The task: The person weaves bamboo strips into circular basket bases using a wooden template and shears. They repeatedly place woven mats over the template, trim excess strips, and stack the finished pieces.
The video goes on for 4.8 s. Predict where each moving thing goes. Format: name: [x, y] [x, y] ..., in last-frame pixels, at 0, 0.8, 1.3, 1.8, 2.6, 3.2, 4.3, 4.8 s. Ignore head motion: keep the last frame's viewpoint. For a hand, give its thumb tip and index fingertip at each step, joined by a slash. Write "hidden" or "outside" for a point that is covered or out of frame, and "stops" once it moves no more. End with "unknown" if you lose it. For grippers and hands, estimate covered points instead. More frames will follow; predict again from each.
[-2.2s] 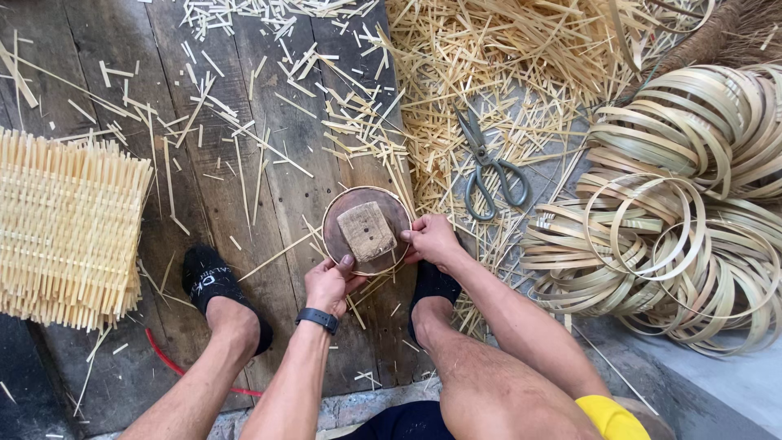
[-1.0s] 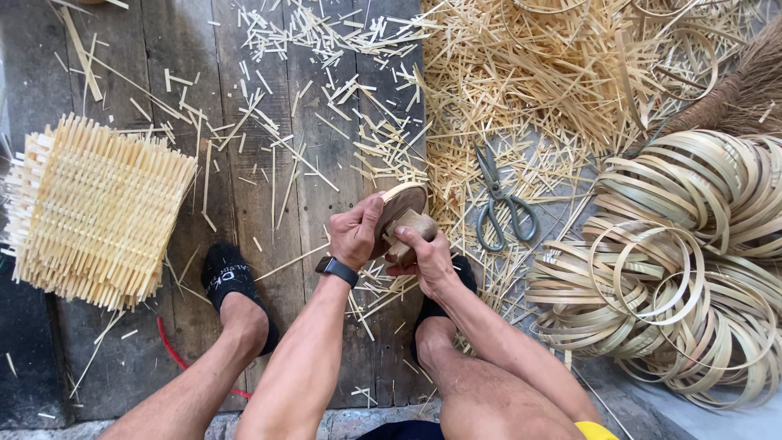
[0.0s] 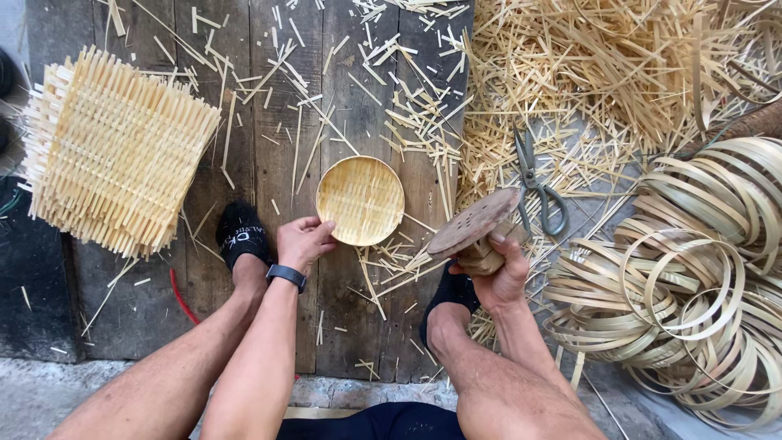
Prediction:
round wooden template with block handle: [478, 231] [476, 229] [399, 202] [395, 196] [395, 196] hidden hidden hidden
woven bamboo mat: [125, 149] [125, 149] [125, 149] [137, 136] [183, 85] [395, 200] [390, 245] [390, 245]
thin bamboo ring: [688, 284] [688, 284] [688, 284] [688, 284] [688, 284] [688, 284] [554, 225] [444, 362]
left hand: [332, 221]/[328, 219] [427, 205]/[432, 225] [258, 175]/[209, 137] [203, 183]/[163, 160] [209, 162]/[212, 136] [348, 199]/[341, 184] [491, 216]/[516, 201] [418, 198]/[416, 276]
right hand: [505, 237]/[471, 227] [495, 236]/[472, 215] [436, 222]/[428, 230] [455, 219]/[441, 221] [471, 207]/[451, 209] [440, 204]/[444, 193] [505, 318]/[533, 302] [429, 300]/[428, 290]

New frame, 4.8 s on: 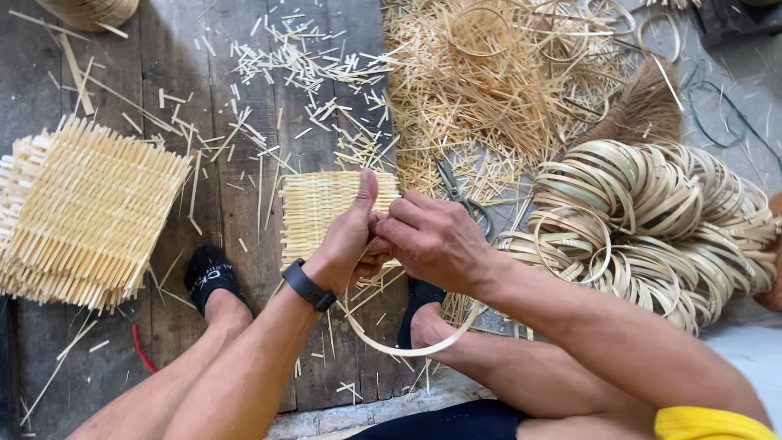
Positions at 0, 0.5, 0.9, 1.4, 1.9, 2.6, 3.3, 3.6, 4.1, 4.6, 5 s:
woven bamboo mat: [328, 218] [328, 218] [328, 218] [328, 218] [328, 218] [328, 218] [346, 212] [356, 179] [342, 172] [361, 192] [383, 219]
thin bamboo ring: [409, 299] [380, 235] [374, 232] [347, 220] [345, 223] [344, 226] [348, 232] [364, 220] [353, 235] [356, 235] hidden
left hand: [359, 170]/[371, 237] [307, 171]/[342, 191] [335, 177]/[331, 196] [290, 182]/[302, 189] [302, 216]/[297, 210] [304, 218]/[298, 214] [309, 226]/[302, 221] [350, 184]/[350, 178] [345, 181]/[346, 183] [362, 203]/[354, 186] [342, 275]/[357, 263]
right hand: [384, 240]/[382, 228] [389, 190]/[385, 177] [412, 176]/[423, 207] [392, 204]/[390, 201] [385, 209]/[387, 202] [383, 212]/[385, 208] [381, 223]/[392, 211] [339, 262]/[333, 207] [356, 184]/[364, 180] [401, 152]/[400, 175] [479, 224]/[491, 223]

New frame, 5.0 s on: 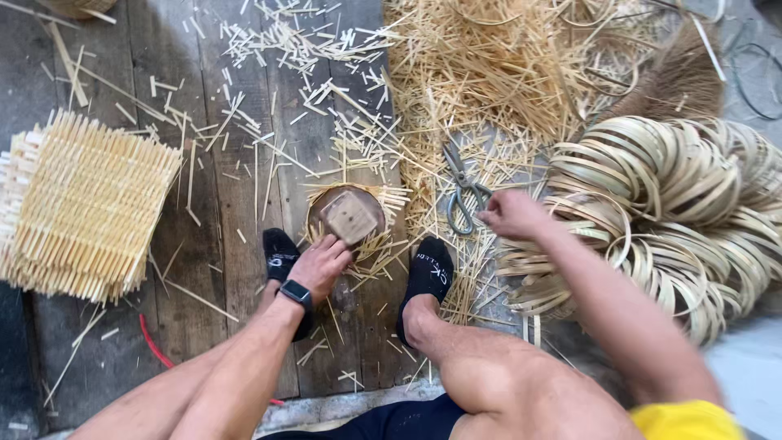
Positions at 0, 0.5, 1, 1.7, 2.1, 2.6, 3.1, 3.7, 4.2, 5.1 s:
woven bamboo mat: [354, 220] [362, 201] [357, 208] [364, 213] [363, 213] [356, 217] stops
metal shears: [463, 189] [463, 195] [445, 191] [414, 210] [413, 199] [412, 199] [418, 195] [407, 189] [411, 191] [419, 190]
left hand: [333, 264]/[348, 253] [379, 230]/[352, 179] [371, 225]/[337, 182] [380, 225]/[339, 187] [371, 231]/[348, 179] [353, 244]/[359, 189] [367, 241]/[345, 181] [378, 240]/[367, 185] [359, 239]/[354, 184] [365, 245]/[377, 207]
right hand: [478, 216]/[493, 215] [460, 220]/[467, 220] [417, 211]/[417, 219] [426, 224]/[445, 218] [426, 212]/[441, 205] [435, 203]/[443, 198] [436, 205]/[445, 198] [431, 203]/[438, 195] [440, 204]/[445, 201] [437, 196]/[446, 193]

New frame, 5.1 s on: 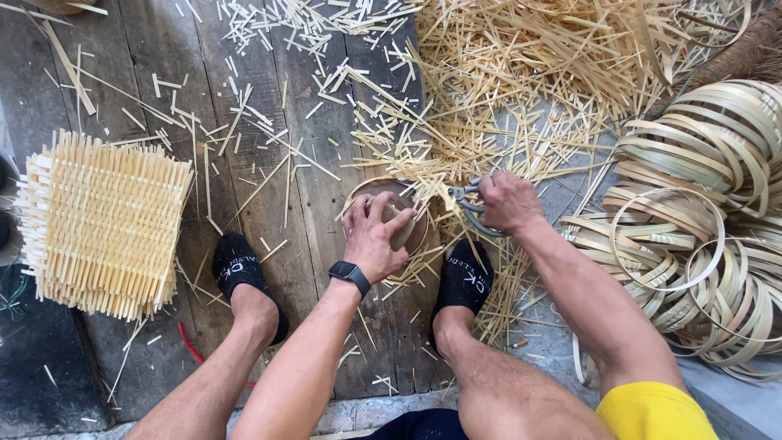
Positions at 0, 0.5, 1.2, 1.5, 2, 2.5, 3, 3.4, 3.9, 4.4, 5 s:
round wooden template with block handle: [387, 220] [385, 222] [393, 223] [403, 236] [397, 232] [402, 234] [391, 219] [420, 231] [452, 244] [445, 241] [394, 218]
woven bamboo mat: [386, 222] [385, 225] [393, 226] [411, 201] [400, 194] [403, 196] [394, 181] [407, 217] [390, 243] outside outside
metal shears: [459, 198] [457, 197] [522, 163] [527, 175] stops
woven bamboo mat: [110, 222] [110, 222] [110, 222] [110, 222] [110, 222] [110, 222] [110, 222] [110, 222] [110, 222] [110, 222] [129, 223]
left hand: [401, 258]/[413, 217] [413, 243]/[383, 190] [386, 206]/[357, 177] [393, 195]/[389, 189] [356, 187]/[349, 182] [366, 232]/[364, 233] [374, 248]/[379, 248] [402, 228]/[392, 208] [359, 218]/[356, 213] [371, 199]/[377, 201] [226, 223]/[165, 200]
right hand: [481, 195]/[491, 192] [473, 205]/[489, 190] [497, 197]/[541, 182] [440, 214]/[442, 205] [438, 218]/[456, 202] [440, 231]/[442, 231] [423, 236]/[424, 238] [411, 240]/[413, 217] [461, 244]/[461, 222] [458, 243]/[455, 214] [439, 231]/[433, 235]

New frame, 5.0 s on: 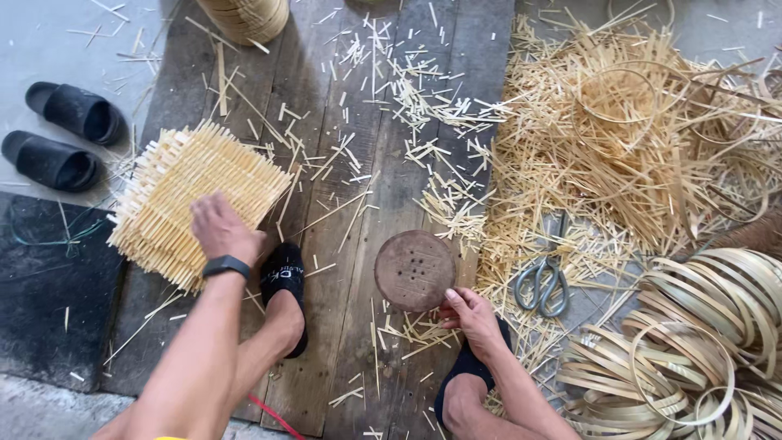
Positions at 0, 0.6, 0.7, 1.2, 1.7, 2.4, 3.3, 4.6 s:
woven bamboo mat: [205, 202] [340, 187] [407, 261] [405, 266] [412, 268] stops
thin bamboo ring: [681, 372] [681, 372] [681, 372] [681, 372] [681, 372] [550, 378] [429, 284] [410, 263]
left hand: [264, 231]/[223, 194] [329, 253]/[345, 233] [383, 304]/[416, 294] [364, 267]/[360, 257] [345, 240]/[323, 222] [485, 263]/[482, 263] [364, 229]/[379, 242] [374, 254]/[368, 245]
right hand: [452, 293]/[444, 296] [475, 275]/[456, 273] [473, 277]/[455, 274] [443, 280]/[447, 271] [617, 321]/[632, 320] [532, 316]/[533, 314] [512, 256]/[481, 273] [452, 266]/[456, 261]

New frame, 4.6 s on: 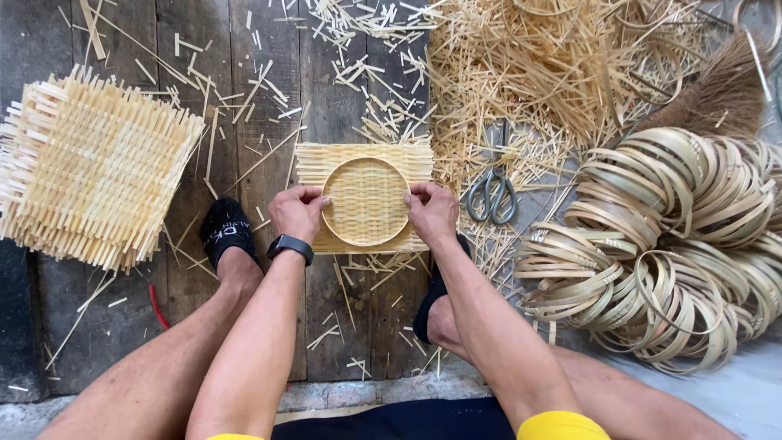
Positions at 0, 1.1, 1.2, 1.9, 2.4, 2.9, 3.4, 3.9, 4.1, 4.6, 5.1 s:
woven bamboo mat: [364, 198] [365, 205] [366, 206] [387, 183] [386, 169] [374, 195] [375, 210] [371, 192] [368, 206] [382, 198] [392, 183]
thin bamboo ring: [365, 202] [367, 208] [369, 211] [381, 205] [377, 198] [373, 211] [372, 220] [371, 206] [368, 217] [376, 195] hidden
left hand: [326, 200]/[317, 191] [328, 206]/[320, 201] [330, 209]/[323, 204] [370, 171]/[369, 160] [366, 157]/[365, 159] [368, 159]/[361, 168] [368, 165]/[362, 185] [334, 152]/[338, 178] [340, 160]/[339, 181] [363, 194]/[355, 180] [390, 214]/[358, 175]
right hand: [409, 197]/[412, 193] [410, 203]/[414, 199] [409, 207]/[415, 201] [361, 247]/[354, 199] [367, 217]/[363, 187] [378, 161]/[375, 163] [385, 160]/[391, 192] [356, 142]/[360, 157] [349, 152]/[356, 170] [520, 156]/[538, 158] [478, 203]/[503, 191]

